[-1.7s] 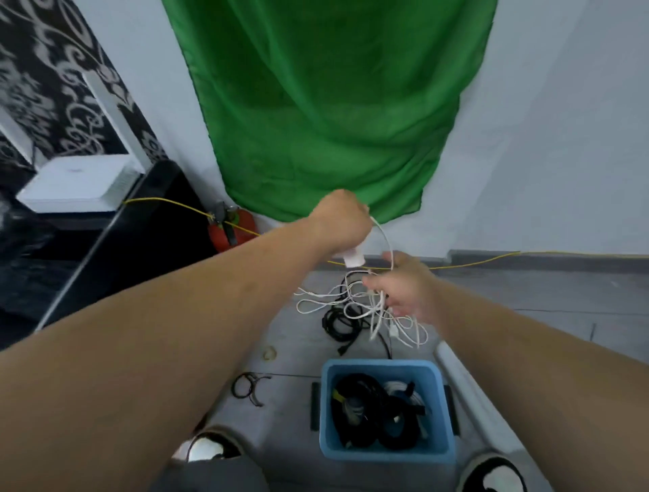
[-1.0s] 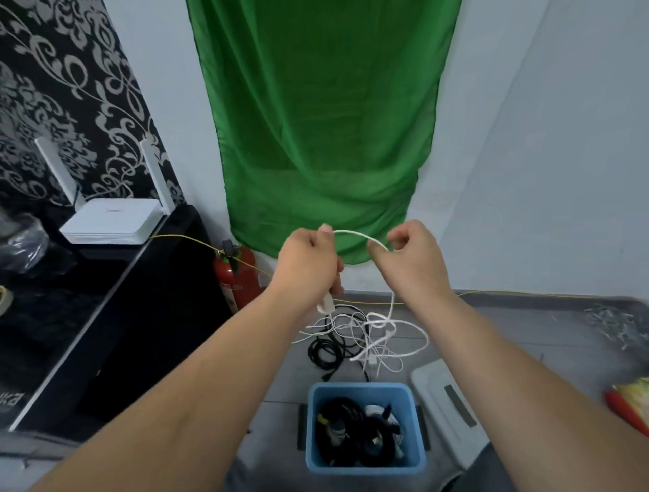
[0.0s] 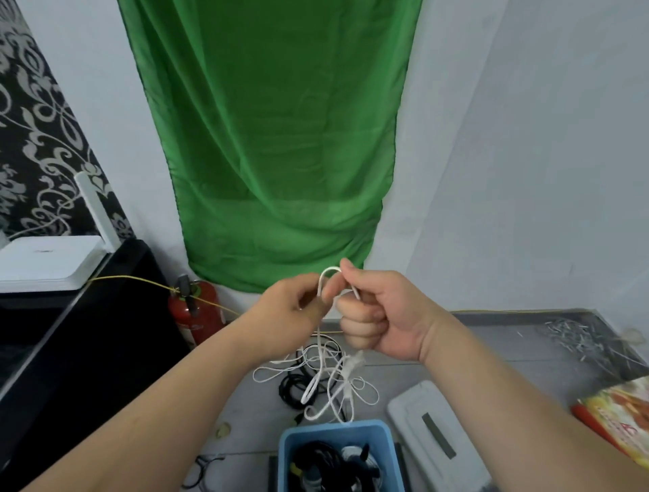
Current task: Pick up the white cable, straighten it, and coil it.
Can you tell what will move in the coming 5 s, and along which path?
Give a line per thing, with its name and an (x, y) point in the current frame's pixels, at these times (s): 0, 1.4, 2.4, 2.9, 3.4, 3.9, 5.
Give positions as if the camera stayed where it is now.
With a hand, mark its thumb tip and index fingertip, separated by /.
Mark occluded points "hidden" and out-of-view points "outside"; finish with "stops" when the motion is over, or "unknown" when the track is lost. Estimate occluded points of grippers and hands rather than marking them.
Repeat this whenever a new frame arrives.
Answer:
white extension cable: (327, 345) (336, 322) (355, 341) (346, 306) (330, 311) (352, 314) (342, 318)
left hand: (333, 294)/(330, 307) (324, 329)/(305, 339) (322, 388)/(326, 403) (328, 294)/(313, 302) (324, 324)/(322, 346) (337, 317)/(329, 327) (322, 298)/(308, 301)
right hand: (339, 262)/(326, 292) (348, 278)/(342, 292) (385, 253)/(372, 250) (358, 286)/(345, 292) (339, 269)/(333, 283) (354, 290)/(347, 305) (329, 294)/(326, 320)

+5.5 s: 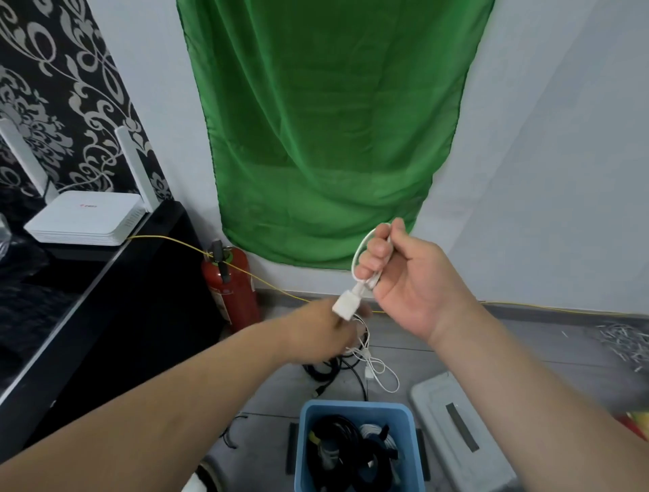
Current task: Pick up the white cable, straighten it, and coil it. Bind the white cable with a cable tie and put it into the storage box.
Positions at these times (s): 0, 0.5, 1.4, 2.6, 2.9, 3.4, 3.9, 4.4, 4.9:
white extension cable: (363, 272) (372, 289) (414, 288) (384, 289) (363, 306) (356, 323) (303, 337) (272, 393) (277, 377)
black cable tie: (227, 434) (227, 434) (227, 434) (227, 434) (227, 434) (227, 434) (227, 434) (227, 434) (234, 416)
left hand: (357, 329)/(363, 330) (351, 267)/(340, 271) (367, 346)/(354, 355) (367, 303)/(368, 295) (354, 293)/(349, 270) (341, 314)/(347, 299) (286, 304)/(269, 319) (261, 359)/(253, 370) (245, 439)/(237, 439)
right hand: (387, 222)/(379, 234) (360, 261)/(354, 290) (406, 253)/(397, 260) (376, 255)/(363, 269) (354, 269)/(334, 291) (334, 276)/(322, 310) (289, 300)/(283, 308) (269, 357)/(272, 374) (278, 353)/(285, 376)

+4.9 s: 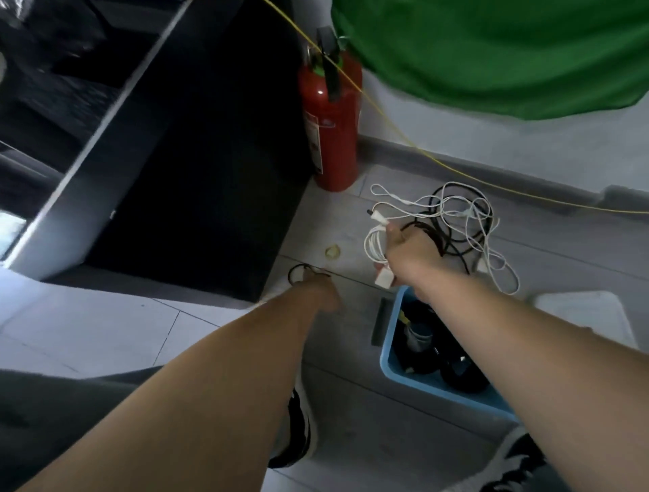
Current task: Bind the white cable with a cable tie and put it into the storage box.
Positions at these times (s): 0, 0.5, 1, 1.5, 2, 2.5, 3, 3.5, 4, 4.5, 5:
white extension cable: (378, 246) (389, 245) (437, 189) (528, 145) (557, 137) (559, 140) (607, 86) (580, 72) (595, 135) (584, 127) (603, 127)
black cable tie: (318, 273) (340, 268) (395, 153) (527, 120) (563, 98) (600, 74) (648, 8) (624, 10) (623, 43) (613, 33) outside
left hand: (328, 298)/(319, 294) (328, 281)/(328, 274) (379, 155)/(364, 173) (491, 117)/(477, 131) (560, 77)/(565, 113) (637, 53)/(592, 100) (645, 14)/(611, 53) outside/(610, 42) (596, 48)/(588, 18) (620, 3)/(629, 18) outside
right hand: (386, 218)/(388, 247) (404, 224)/(401, 249) (460, 138)/(449, 191) (581, 70)/(511, 138) (598, 47)/(557, 118) (564, 94)/(582, 138) (643, 23)/(646, 20) (599, 42)/(622, 21) (611, 67)/(632, 53) (588, 80)/(601, 53) (610, 60)/outside

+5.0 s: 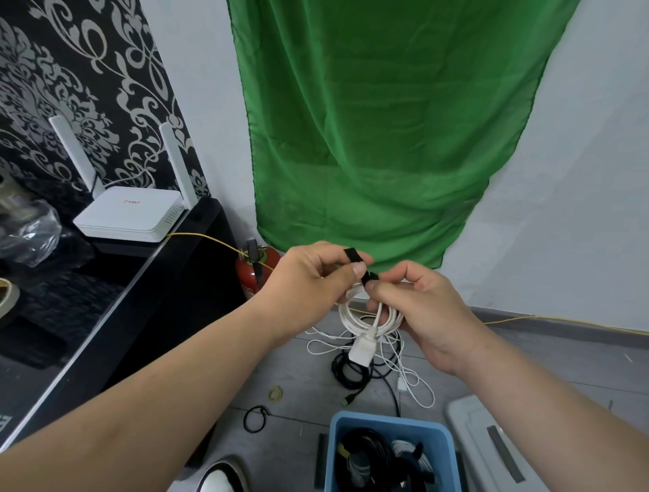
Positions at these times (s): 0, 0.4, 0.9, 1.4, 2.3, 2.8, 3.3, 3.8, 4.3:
white extension cable: (369, 318) (364, 324) (364, 329) (370, 324) (365, 333) (395, 323) (405, 335) (407, 378) (390, 463)
black cable tie: (361, 267) (363, 271) (363, 274) (368, 286) (364, 297) (385, 291) (402, 306) (409, 351) (410, 410)
left hand: (357, 266)/(366, 262) (361, 268)/(371, 263) (364, 268)/(373, 270) (370, 271)/(359, 256) (357, 296)/(365, 303) (391, 310)/(395, 286) (403, 301)/(411, 300) (412, 371)/(416, 356) (397, 466)/(392, 454)
right hand: (365, 289)/(376, 286) (360, 292)/(365, 293) (359, 303)/(367, 301) (360, 304)/(378, 292) (357, 304)/(364, 321) (386, 294)/(378, 298) (404, 301)/(393, 310) (413, 356)/(412, 370) (440, 437)/(440, 451)

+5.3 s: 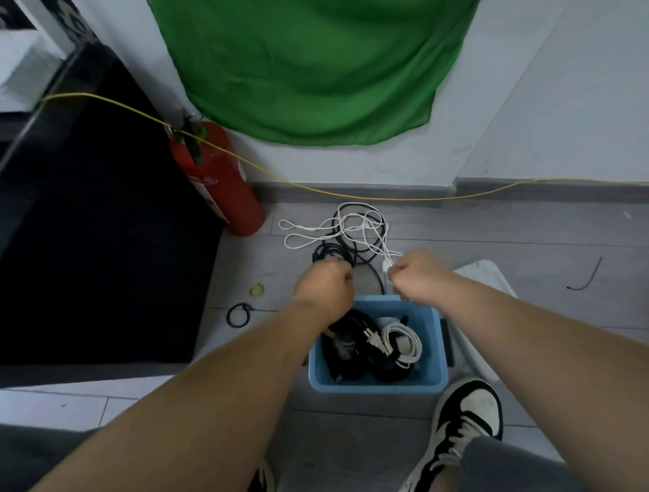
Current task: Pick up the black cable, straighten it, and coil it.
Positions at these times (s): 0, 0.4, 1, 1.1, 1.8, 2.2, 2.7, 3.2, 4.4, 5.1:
black cable: (337, 251) (337, 251) (339, 248) (338, 248) (334, 161) (281, 66) (392, 167) (344, 102) (368, 96) (368, 143)
left hand: (346, 278)/(348, 280) (341, 282)/(341, 284) (345, 278)/(342, 275) (340, 271)/(340, 271) (323, 105)/(334, 112) outside (381, 193)/(383, 186) (322, 70)/(293, 76) (323, 99)/(294, 135) (365, 148)/(362, 150)
right hand: (394, 272)/(394, 285) (370, 260)/(367, 267) (379, 274)/(374, 271) (376, 268)/(371, 265) outside/(414, 19) outside/(450, 29) (393, 24)/(372, 35) (359, 75)/(345, 135) (404, 22)/(396, 56) (378, 91)/(397, 137)

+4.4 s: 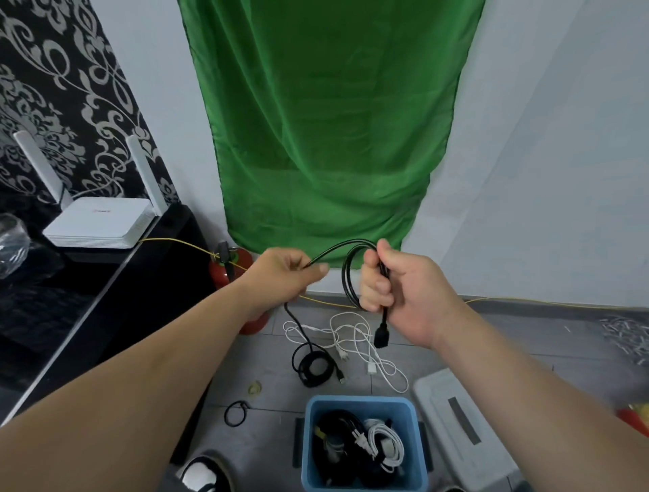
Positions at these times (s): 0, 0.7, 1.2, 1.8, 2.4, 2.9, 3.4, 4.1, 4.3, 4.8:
black cable: (355, 272) (355, 297) (355, 260) (362, 266) (384, 246) (387, 276) (368, 264) (382, 277) (384, 286) (388, 248)
left hand: (329, 265)/(310, 281) (353, 299)/(352, 300) (336, 303)/(334, 312) (372, 270)/(356, 266) (362, 316)/(363, 323) (391, 282)/(385, 280) (348, 290)/(353, 297) (385, 279)/(367, 275) (376, 265)/(372, 263) (356, 304)/(353, 311)
right hand: (372, 244)/(368, 263) (361, 265)/(372, 290) (379, 227)/(373, 244) (379, 247)/(378, 281) (407, 217)/(406, 232) (390, 248)/(391, 278) (394, 226)/(387, 247) (381, 253)/(384, 286) (382, 255)/(381, 285) (420, 213)/(411, 232)

